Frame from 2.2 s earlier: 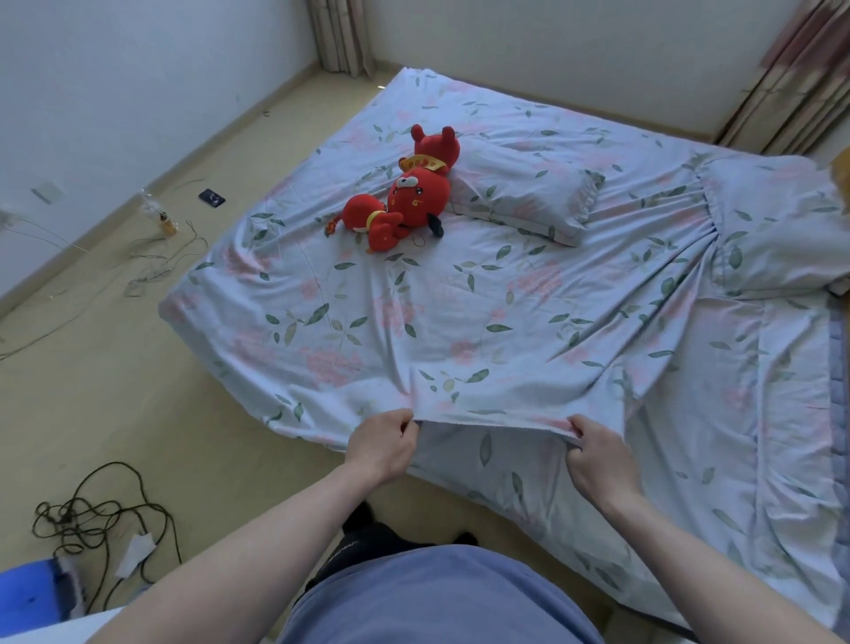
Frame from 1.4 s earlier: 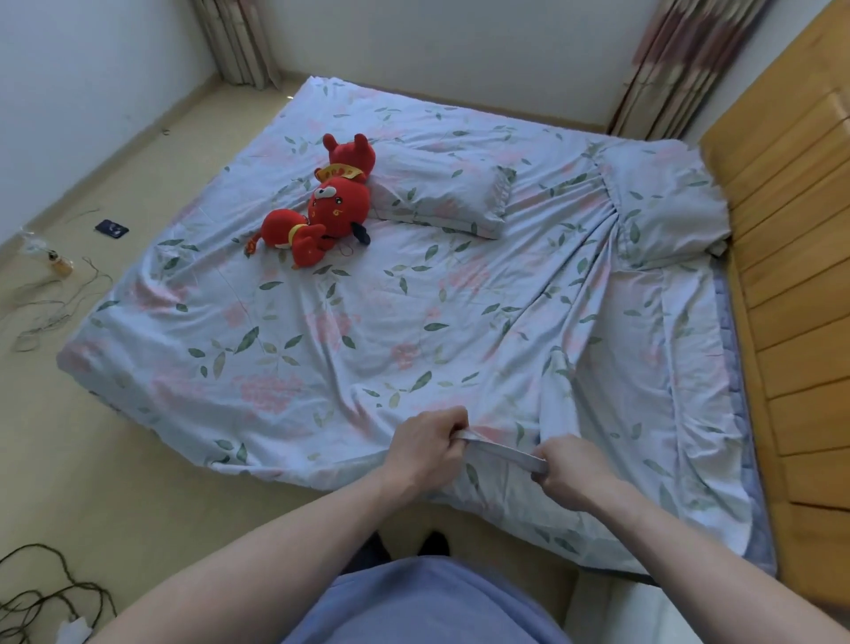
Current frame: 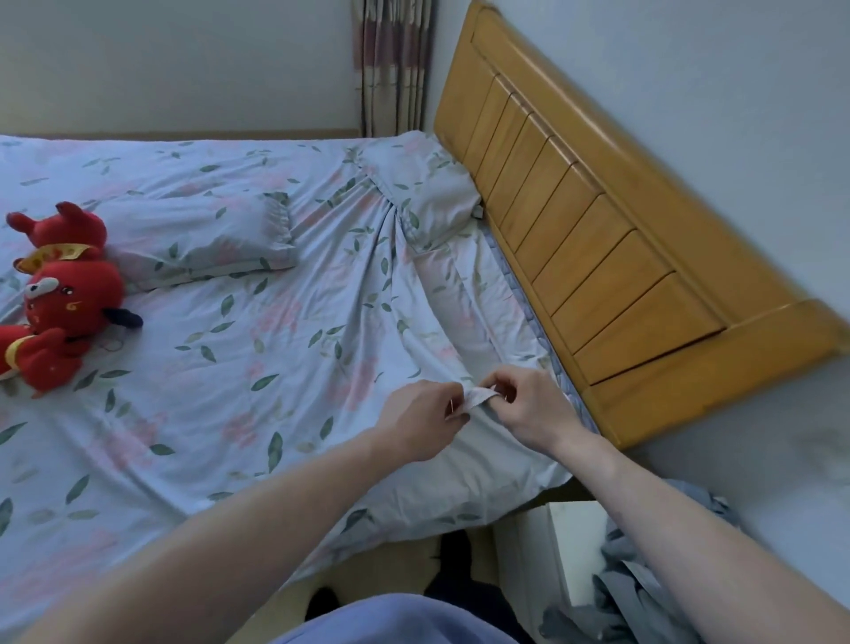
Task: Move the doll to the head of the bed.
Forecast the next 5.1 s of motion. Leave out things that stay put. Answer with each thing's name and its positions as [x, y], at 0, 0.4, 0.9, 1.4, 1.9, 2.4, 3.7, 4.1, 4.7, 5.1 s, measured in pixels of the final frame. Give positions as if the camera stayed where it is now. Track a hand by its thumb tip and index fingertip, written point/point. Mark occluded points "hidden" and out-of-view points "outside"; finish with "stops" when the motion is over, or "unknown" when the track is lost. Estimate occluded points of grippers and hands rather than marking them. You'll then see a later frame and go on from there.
floral bed cover: [252, 339] [293, 337] [304, 345] [378, 331] [467, 295] [484, 394] [485, 408] [457, 362] [381, 382] [353, 406]
left hand: [467, 416]/[450, 409] [485, 385]/[460, 404] [495, 405]/[468, 435] [510, 378]/[506, 383] [531, 335]/[545, 333] [534, 358]/[526, 358] [538, 381]/[531, 383] [482, 419]/[484, 412] [354, 523]/[340, 531] [315, 550]/[312, 555]
right hand: [477, 392]/[479, 396] [504, 384]/[495, 417] [517, 356]/[515, 357] [599, 389]/[600, 399] [606, 413]/[612, 429] [592, 439]/[619, 454] [602, 478]/[599, 477] [591, 468]/[594, 467] [476, 486]/[480, 489] [474, 503]/[475, 507]

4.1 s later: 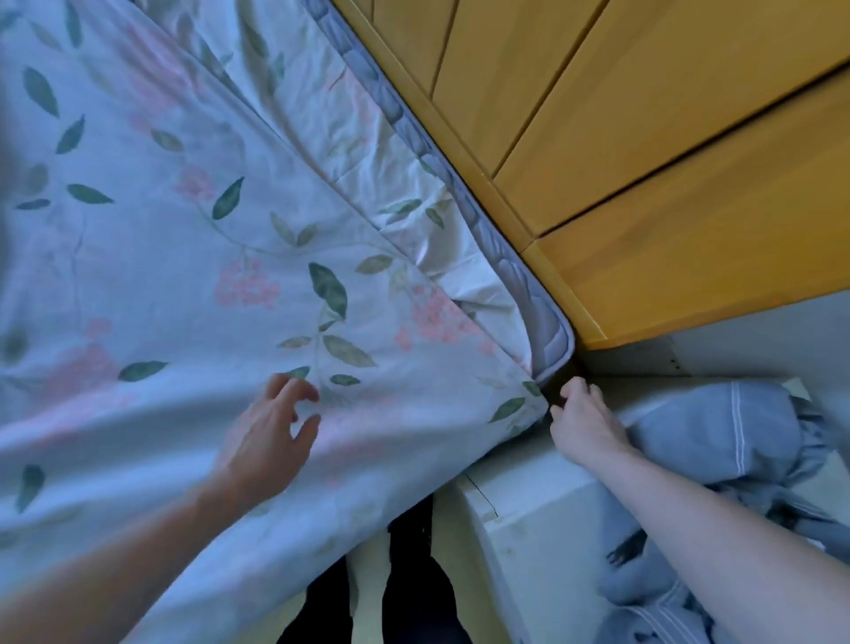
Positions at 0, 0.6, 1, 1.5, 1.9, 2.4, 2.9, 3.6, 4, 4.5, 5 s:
floral bed cover: [212, 305] [53, 414] [28, 478] outside outside outside outside outside outside [50, 295] [47, 266]
left hand: [322, 407]/[321, 392] outside outside outside outside outside outside [77, 632]/[90, 587] [110, 449]/[89, 401] [233, 383]/[207, 341] [251, 376]/[228, 321]
right hand: [559, 407]/[563, 398] [352, 524]/[362, 523] [366, 531]/[373, 524] [348, 556]/[341, 561] [346, 580]/[351, 594] outside outside [196, 482]/[186, 420] [316, 367]/[335, 315] [363, 248]/[379, 252] [405, 248]/[405, 256]

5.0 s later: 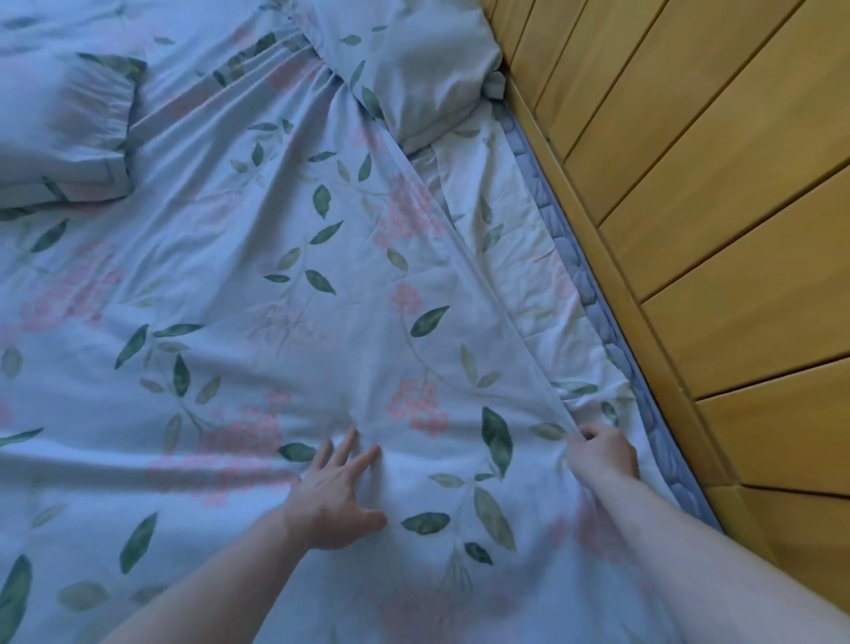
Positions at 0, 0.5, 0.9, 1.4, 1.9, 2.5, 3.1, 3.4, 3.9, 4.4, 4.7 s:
floral bed cover: [279, 345] [71, 350] stops
floral pillow: [64, 130] [64, 130] [64, 130] [64, 130] [64, 130] [64, 130] [64, 130] [64, 130] [64, 130] outside outside
left hand: [385, 511]/[378, 436] [305, 559]/[248, 481] outside/[299, 556] outside outside unknown
right hand: [575, 432]/[571, 438] [471, 511]/[511, 458] [501, 591]/[533, 523] outside outside unknown

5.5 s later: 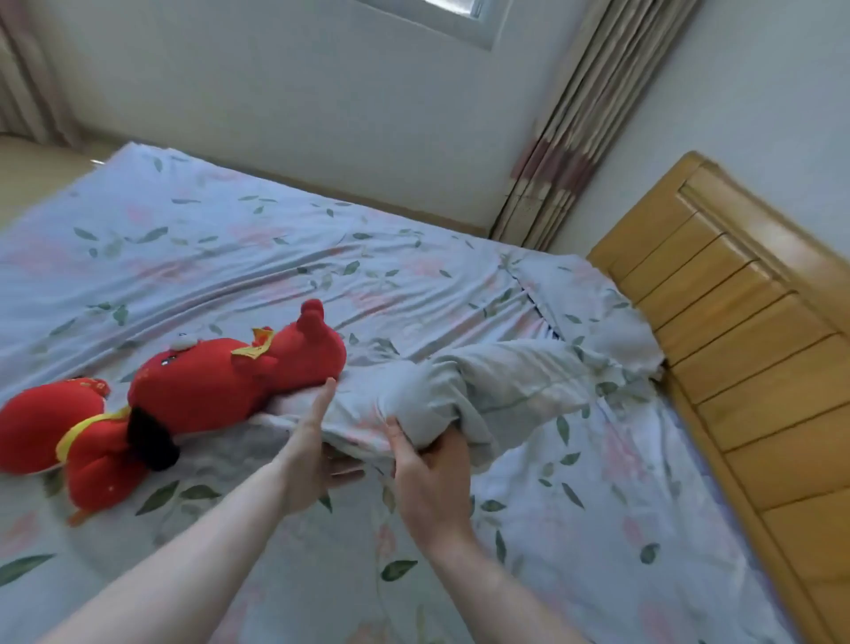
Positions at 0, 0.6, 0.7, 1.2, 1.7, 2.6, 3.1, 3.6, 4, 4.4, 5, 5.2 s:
floral pillow: [458, 392] outside outside outside outside hidden hidden hidden hidden hidden hidden hidden
left hand: [337, 385]/[359, 421] outside/[709, 606] outside unknown
right hand: [388, 410]/[392, 405] outside outside outside outside unknown

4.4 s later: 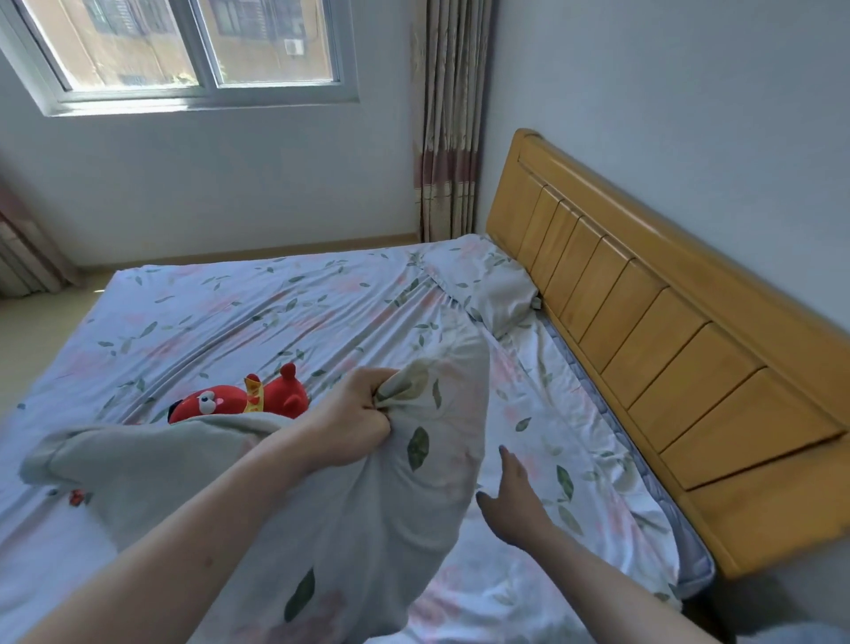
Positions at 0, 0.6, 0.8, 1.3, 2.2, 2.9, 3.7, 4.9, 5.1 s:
floral bed cover: [279, 332] [279, 332] [279, 332] [279, 332] [510, 403] [457, 379] [490, 406] [499, 431] [366, 446]
floral pillow: [319, 505] [335, 458] [425, 454] [687, 453] [664, 418] [594, 418] [609, 428] stops
left hand: [373, 420]/[390, 419] [410, 446]/[420, 441] [480, 434]/[493, 432] [623, 363]/[631, 345] [599, 479]/[602, 468] [565, 439]/[568, 433] [601, 468]/[600, 464] [611, 474]/[622, 461] [579, 492]/[585, 467]
right hand: [474, 485]/[501, 444] [495, 530]/[521, 446] [496, 525]/[515, 440] [686, 424]/[696, 430] [684, 413]/[690, 418] [610, 399]/[613, 393] [639, 553]/[640, 564] [658, 593]/[681, 587] [639, 540]/[658, 514]

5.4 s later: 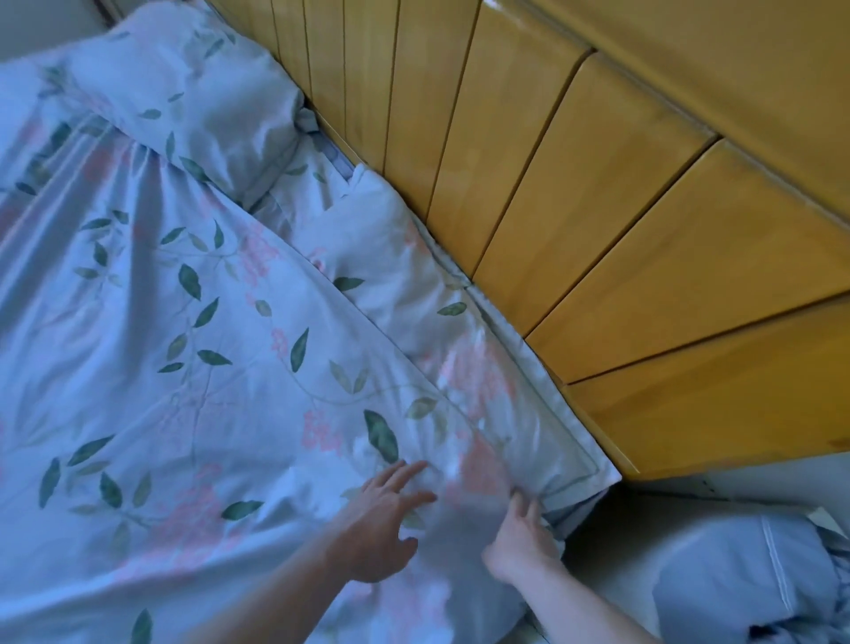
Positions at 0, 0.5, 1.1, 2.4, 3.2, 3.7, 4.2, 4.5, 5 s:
left hand: [414, 529]/[433, 482] outside unknown
right hand: [492, 534]/[518, 473] outside/[422, 606] outside unknown

